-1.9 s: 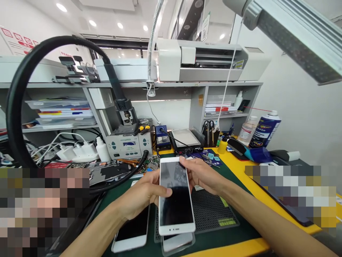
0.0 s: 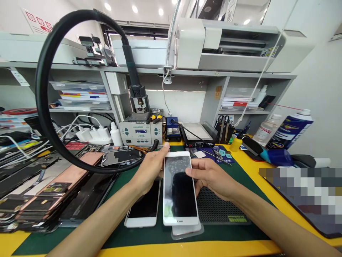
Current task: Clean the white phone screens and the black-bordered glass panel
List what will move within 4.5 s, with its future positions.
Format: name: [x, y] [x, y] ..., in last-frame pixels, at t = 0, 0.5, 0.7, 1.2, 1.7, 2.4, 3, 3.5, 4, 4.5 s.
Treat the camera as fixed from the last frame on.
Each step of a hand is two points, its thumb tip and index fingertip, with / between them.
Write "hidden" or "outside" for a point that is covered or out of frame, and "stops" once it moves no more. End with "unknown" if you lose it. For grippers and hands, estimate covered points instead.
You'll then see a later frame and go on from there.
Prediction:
white-bordered phone screen: [180, 188] [180, 183] [181, 176] [180, 175] [181, 174] [186, 160] [186, 160] [188, 158] [188, 152] [191, 149]
left hand: [174, 147]/[175, 163] [171, 146]/[173, 166] [190, 166]/[182, 161] [174, 148]/[177, 166] [173, 149]/[175, 169] [178, 152]/[178, 166] [183, 159]/[182, 164] [172, 150]/[181, 165] [180, 157]/[180, 164] [184, 158]/[181, 159]
right hand: [183, 171]/[180, 173] [186, 168]/[179, 168] [188, 161]/[181, 161] [188, 163]/[182, 162] [189, 161]/[184, 161] [195, 150]/[188, 148] [195, 154]/[187, 145] [199, 150]/[191, 146] [199, 148]/[193, 143] [203, 145]/[197, 143]

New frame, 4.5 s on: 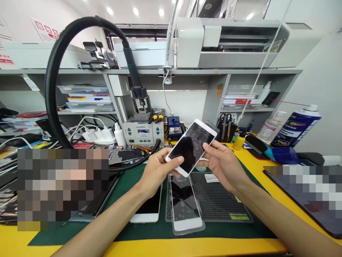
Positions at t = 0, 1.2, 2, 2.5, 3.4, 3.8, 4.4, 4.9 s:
white-bordered phone screen: [191, 148] [172, 144] [173, 147] [173, 147] [192, 167] [195, 169] [192, 174] [192, 175]
left hand: [184, 156]/[182, 157] [180, 154]/[179, 150] [180, 156]/[180, 151] [181, 156]/[180, 151] [196, 178]/[198, 174] [194, 179]/[198, 171] [197, 179]/[197, 181] [195, 178]/[195, 184]
right hand: [203, 143]/[198, 141] [189, 158]/[187, 158] [196, 149]/[192, 171] [203, 145]/[196, 167] [193, 162]/[192, 160] [201, 150]/[220, 169] [196, 161]/[196, 162] [211, 139]/[205, 167]

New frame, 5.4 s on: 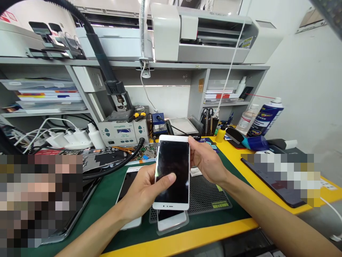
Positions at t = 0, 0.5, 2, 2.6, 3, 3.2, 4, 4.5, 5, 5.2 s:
white-bordered phone screen: [173, 172] [174, 177] [177, 187] [179, 187] [181, 185] [181, 185] [191, 197] [167, 158] [175, 149] [174, 151]
left hand: [175, 175]/[175, 181] [175, 167]/[173, 174] [160, 155]/[163, 168] [165, 157]/[164, 171] [157, 150]/[163, 172] [171, 166]/[169, 163] [178, 174]/[177, 173] [154, 150]/[155, 146] [161, 162]/[157, 170] [158, 155]/[159, 157]
right hand: [188, 136]/[179, 158] [182, 140]/[184, 164] [172, 170]/[166, 160] [170, 172]/[167, 166] [174, 169]/[169, 163] [171, 169]/[168, 162] [179, 151]/[188, 169] [175, 150]/[176, 165] [188, 135]/[184, 141] [187, 135]/[183, 143]

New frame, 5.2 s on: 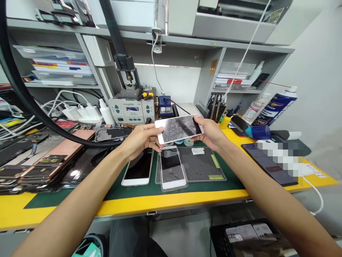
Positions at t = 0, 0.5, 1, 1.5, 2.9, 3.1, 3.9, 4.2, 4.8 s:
white-bordered phone screen: [180, 129] [182, 124] [186, 123] [184, 120] [193, 124] [191, 124] [168, 108] [169, 109] [173, 113]
left hand: [165, 130]/[165, 132] [173, 137]/[173, 137] [181, 146]/[181, 139] [182, 145]/[182, 138] unknown
right hand: [193, 117]/[188, 123] [194, 112]/[192, 117] [202, 105]/[195, 115] [206, 106]/[191, 119] [215, 103]/[203, 123] [210, 104]/[202, 122] [188, 122]/[176, 120] [188, 120]/[179, 126] [184, 125]/[182, 132]

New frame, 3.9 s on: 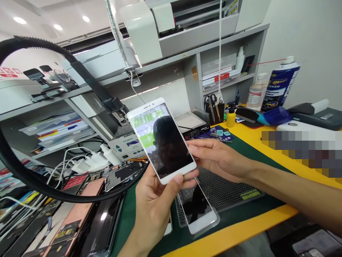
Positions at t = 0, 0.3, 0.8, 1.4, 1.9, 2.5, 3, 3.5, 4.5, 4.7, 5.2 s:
white-bordered phone screen: [161, 141] [163, 141] [169, 143] [170, 145] [171, 141] [171, 141] [158, 166] [160, 164] [160, 166] [162, 167] [166, 168]
left hand: [184, 173]/[174, 157] [185, 173]/[177, 159] [181, 175]/[181, 158] [168, 176]/[184, 157] [161, 158]/[181, 157] [161, 162]/[175, 154] [145, 154]/[162, 143] [151, 157]/[161, 144] [150, 150]/[164, 143] [152, 151]/[167, 145] [142, 151]/[164, 146]
right hand: [189, 149]/[175, 150] [188, 146]/[180, 157] [186, 154]/[186, 161] [188, 151]/[188, 159] [189, 151]/[187, 153] [190, 153]/[185, 155] [177, 166]/[172, 159] [183, 166]/[170, 154] [184, 162]/[176, 159] [186, 160]/[178, 161] [181, 162]/[180, 163]

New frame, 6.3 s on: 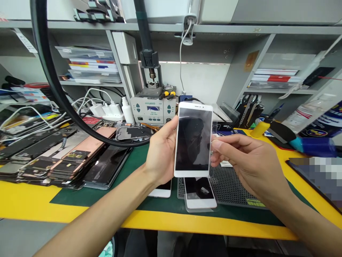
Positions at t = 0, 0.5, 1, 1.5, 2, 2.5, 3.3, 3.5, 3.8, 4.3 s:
left hand: [178, 113]/[197, 118] [180, 113]/[194, 117] [181, 118]/[201, 116] [182, 117]/[205, 116] [182, 117]/[207, 116] [183, 114]/[206, 113] [186, 113]/[204, 115] [191, 116]/[206, 118] [199, 124]/[213, 129] [197, 123]/[207, 122]
right hand: [215, 142]/[214, 144] [214, 143]/[215, 146] [214, 143]/[214, 145] [215, 144]/[215, 147] [213, 141]/[213, 144] [213, 139]/[213, 139] [213, 139]/[212, 141] [214, 139]/[212, 143] [214, 139]/[213, 144] [218, 136]/[215, 140]

